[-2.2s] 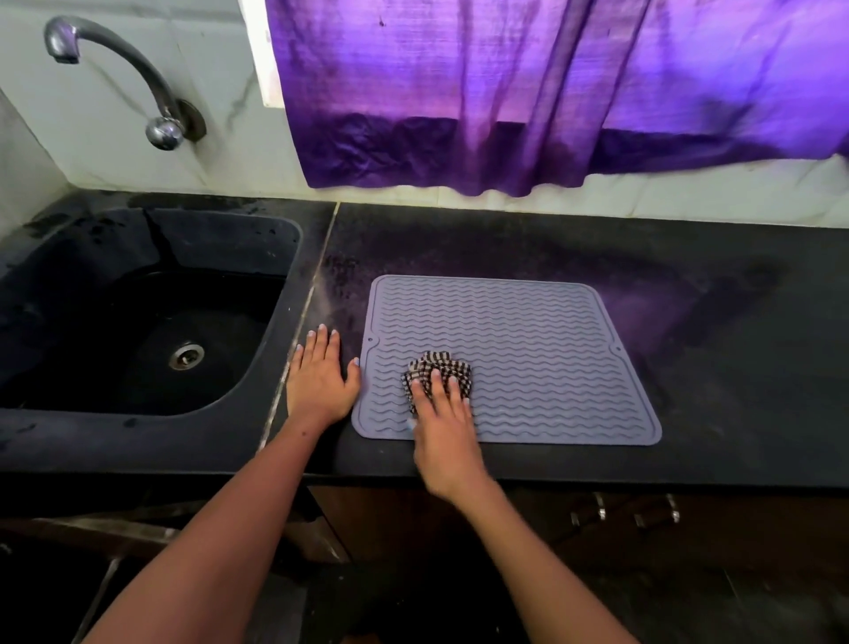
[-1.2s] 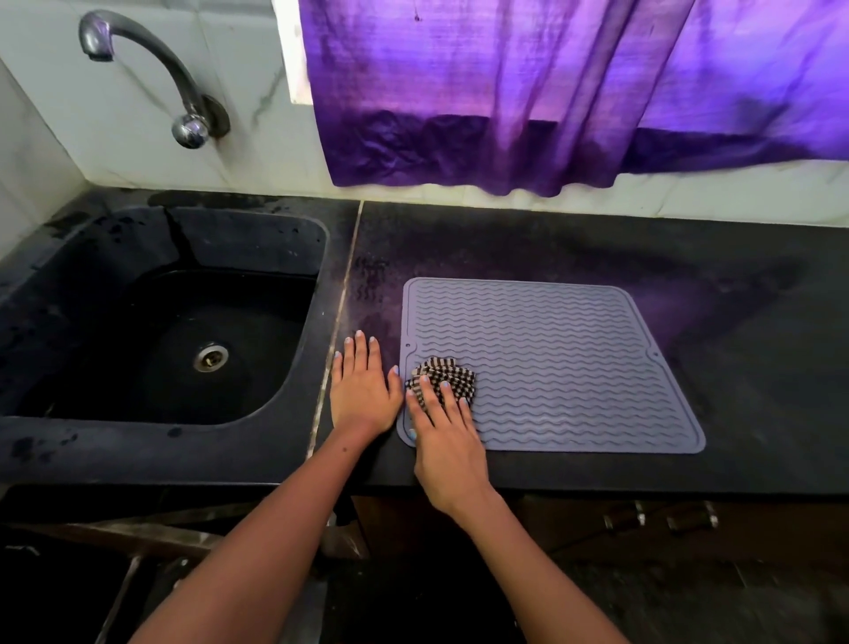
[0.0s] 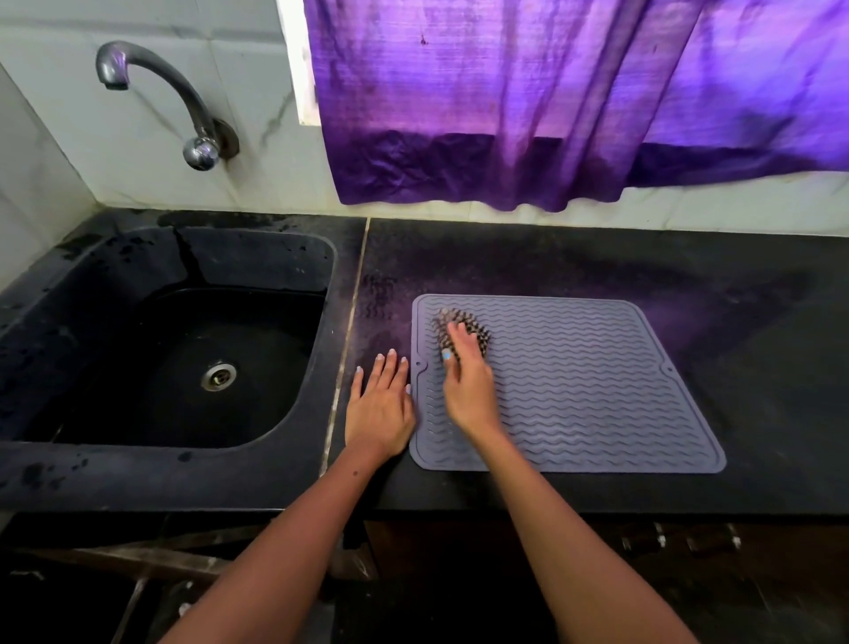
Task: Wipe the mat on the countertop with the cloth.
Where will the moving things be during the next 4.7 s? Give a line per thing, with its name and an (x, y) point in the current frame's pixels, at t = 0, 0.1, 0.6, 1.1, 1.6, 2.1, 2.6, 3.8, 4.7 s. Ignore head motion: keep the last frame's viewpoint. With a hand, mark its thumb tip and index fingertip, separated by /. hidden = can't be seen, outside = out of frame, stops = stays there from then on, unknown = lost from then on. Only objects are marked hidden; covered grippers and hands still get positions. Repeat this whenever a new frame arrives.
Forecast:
black and white checkered cloth: (462, 333) (447, 349) (469, 330) (479, 350) (527, 359) (540, 351) (582, 359) (648, 343) (671, 378)
right hand: (448, 353)/(450, 318) (435, 379)/(430, 340) (483, 338)/(476, 314) (486, 379)/(465, 344) (528, 391)/(515, 349) (550, 352)/(538, 328) (583, 399)/(568, 348) (661, 363)/(650, 330) (665, 411)/(652, 369)

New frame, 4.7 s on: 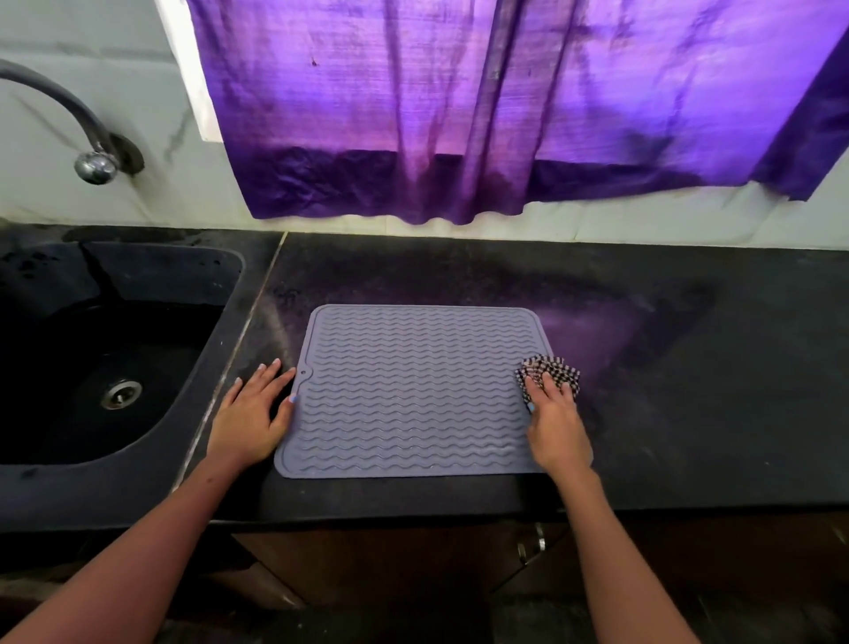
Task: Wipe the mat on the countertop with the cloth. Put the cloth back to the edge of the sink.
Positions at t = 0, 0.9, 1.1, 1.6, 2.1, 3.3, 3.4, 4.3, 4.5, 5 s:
black and white checkered cloth: (548, 380) (565, 408) (564, 403) (429, 317) (135, 303) (22, 236) (23, 229) (14, 234) stops
left hand: (292, 396)/(290, 368) (291, 396)/(291, 369) (289, 395)/(290, 367) (305, 393)/(316, 414) (97, 320)/(98, 298) outside (1, 235)/outside outside outside (137, 253)/(134, 241)
right hand: (542, 412)/(532, 371) (543, 448)/(546, 400) (556, 432)/(537, 403) (441, 324)/(423, 308) (119, 305)/(119, 294) (18, 230)/(12, 226) (16, 224)/(19, 218) (16, 238)/(21, 222) (36, 240)/(48, 224) (204, 266)/(217, 258)

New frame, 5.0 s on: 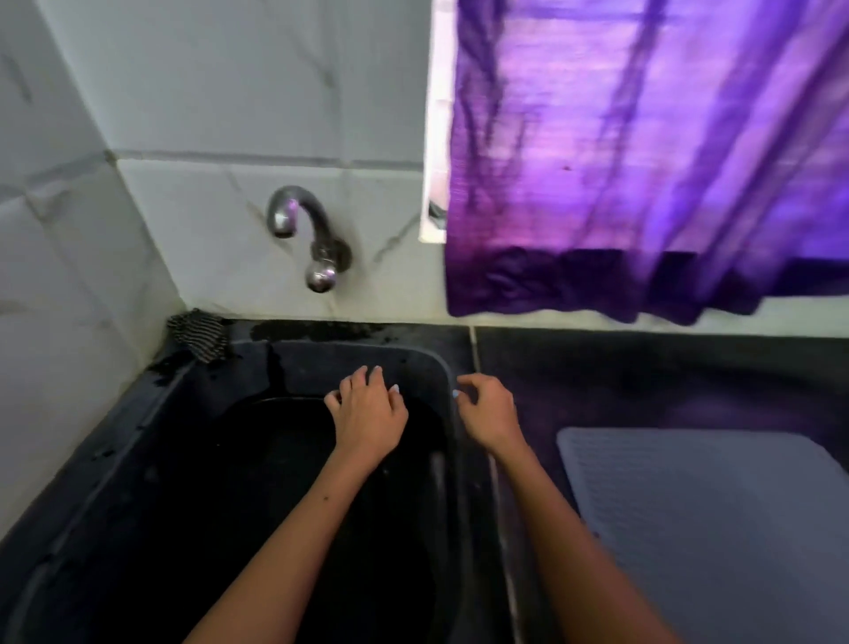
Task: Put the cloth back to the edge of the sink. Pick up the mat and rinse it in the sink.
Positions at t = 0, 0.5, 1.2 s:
gray ribbed silicone mat: (716, 534) (716, 534) (733, 551)
left hand: (393, 383)/(375, 363) (626, 486)/(583, 480) (637, 523)/(589, 532)
right hand: (455, 393)/(457, 378) (792, 496)/(781, 483) outside

